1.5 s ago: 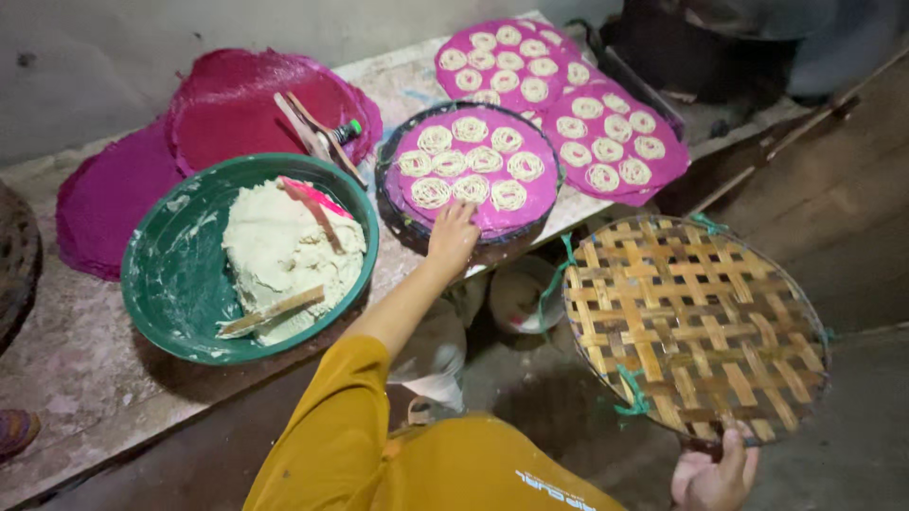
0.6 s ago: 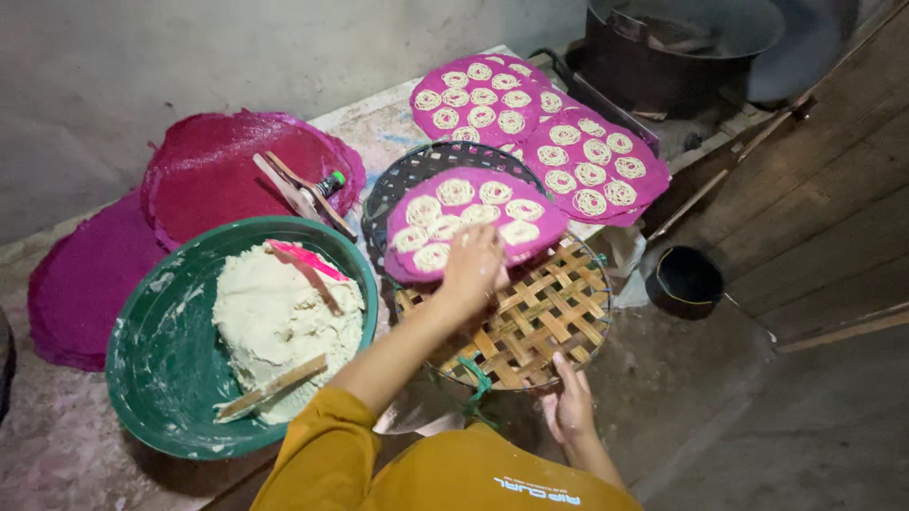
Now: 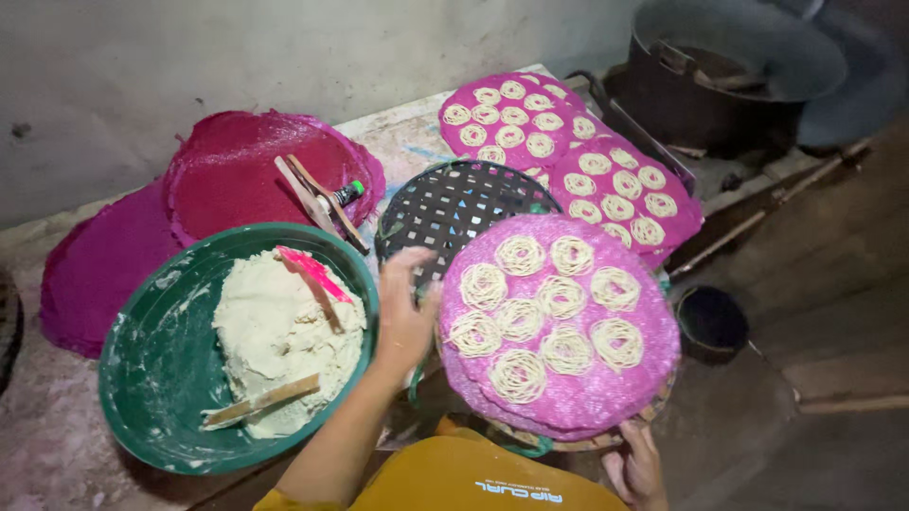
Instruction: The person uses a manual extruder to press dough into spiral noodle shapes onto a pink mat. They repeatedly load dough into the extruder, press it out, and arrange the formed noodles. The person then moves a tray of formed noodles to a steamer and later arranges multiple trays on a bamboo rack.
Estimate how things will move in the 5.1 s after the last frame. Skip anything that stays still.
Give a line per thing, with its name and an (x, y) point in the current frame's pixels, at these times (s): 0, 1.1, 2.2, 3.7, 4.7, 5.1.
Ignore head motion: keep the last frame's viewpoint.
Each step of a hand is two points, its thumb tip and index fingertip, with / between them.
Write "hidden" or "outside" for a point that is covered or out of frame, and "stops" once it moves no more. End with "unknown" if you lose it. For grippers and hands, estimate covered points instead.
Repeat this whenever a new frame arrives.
round woven bamboo tray with green strings: (551, 338) (462, 247) (461, 247) (455, 236) stops
pink mat with noodle spirals: (557, 324) (464, 243) (460, 243) (458, 234) stops
stack of small colored plastic cups: hidden hidden hidden outside (223, 342) (376, 294)
small pink plastic cup: hidden hidden hidden outside (203, 325) (401, 267)
left hand: (437, 293)/(425, 262) (397, 311)/(353, 305) (384, 303)/(392, 300) outside (248, 366)/(194, 317) (403, 316)/(367, 266)
right hand: (617, 415)/(616, 397) (571, 272)/(560, 267) (550, 219)/(520, 214) (450, 247)/(455, 229) (317, 323)/(288, 267) (409, 302)/(375, 251)

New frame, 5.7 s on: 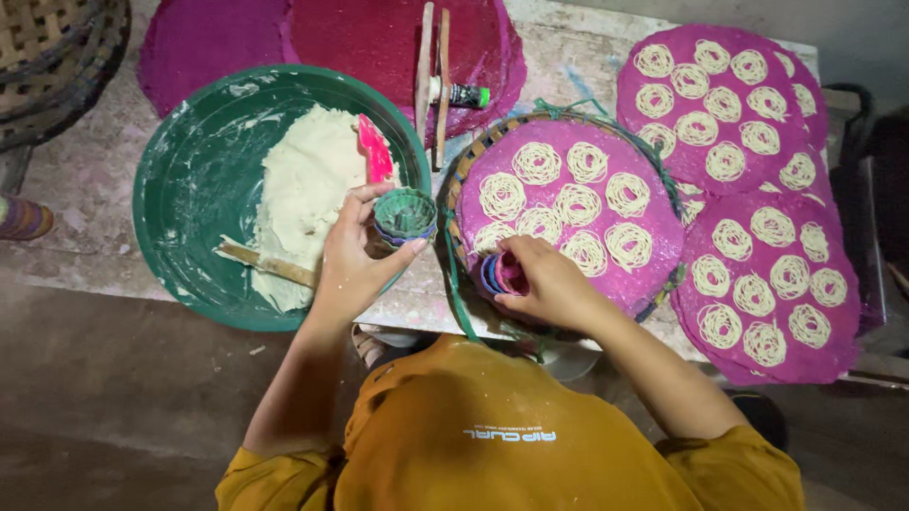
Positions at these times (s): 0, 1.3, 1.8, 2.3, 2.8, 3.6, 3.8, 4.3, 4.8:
stack of small colored plastic cups: (403, 220) (381, 234) (463, 242) (565, 320) (600, 340) (625, 347) stops
small pink plastic cup: (511, 273) (636, 122) (683, 296) (589, 357) (617, 381) (637, 394) (636, 397) stops
small blue plastic cup: (494, 274) (604, 119) stops
small purple plastic cup: (484, 275) (467, 195) stops
left hand: (421, 243)/(394, 187) (395, 264)/(368, 205) (469, 278)/(455, 212) (554, 355)/(576, 290) (535, 120)/(537, 109) (518, 118)/(509, 111) (527, 115)/(510, 110) (539, 112)/(515, 102) (521, 107)/(517, 104)
right hand: (500, 301)/(503, 248) (600, 148)/(645, 102) (641, 312)/(695, 280) (616, 352)/(565, 310) (614, 349)/(578, 325) (640, 359)/(615, 334) (639, 362)/(615, 339) (639, 366)/(615, 343) (634, 365)/(610, 344)

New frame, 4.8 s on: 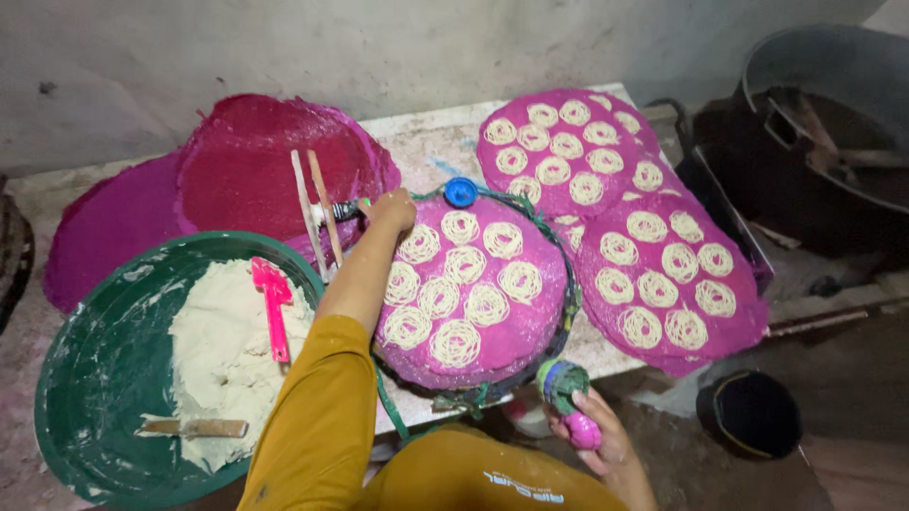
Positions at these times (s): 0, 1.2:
stack of small colored plastic cups: (562, 385) (347, 342)
small pink plastic cup: (582, 430) (536, 342)
left hand: (407, 203)/(406, 201) (338, 329)/(355, 309)
right hand: (575, 395)/(553, 382) (518, 358)/(528, 328)

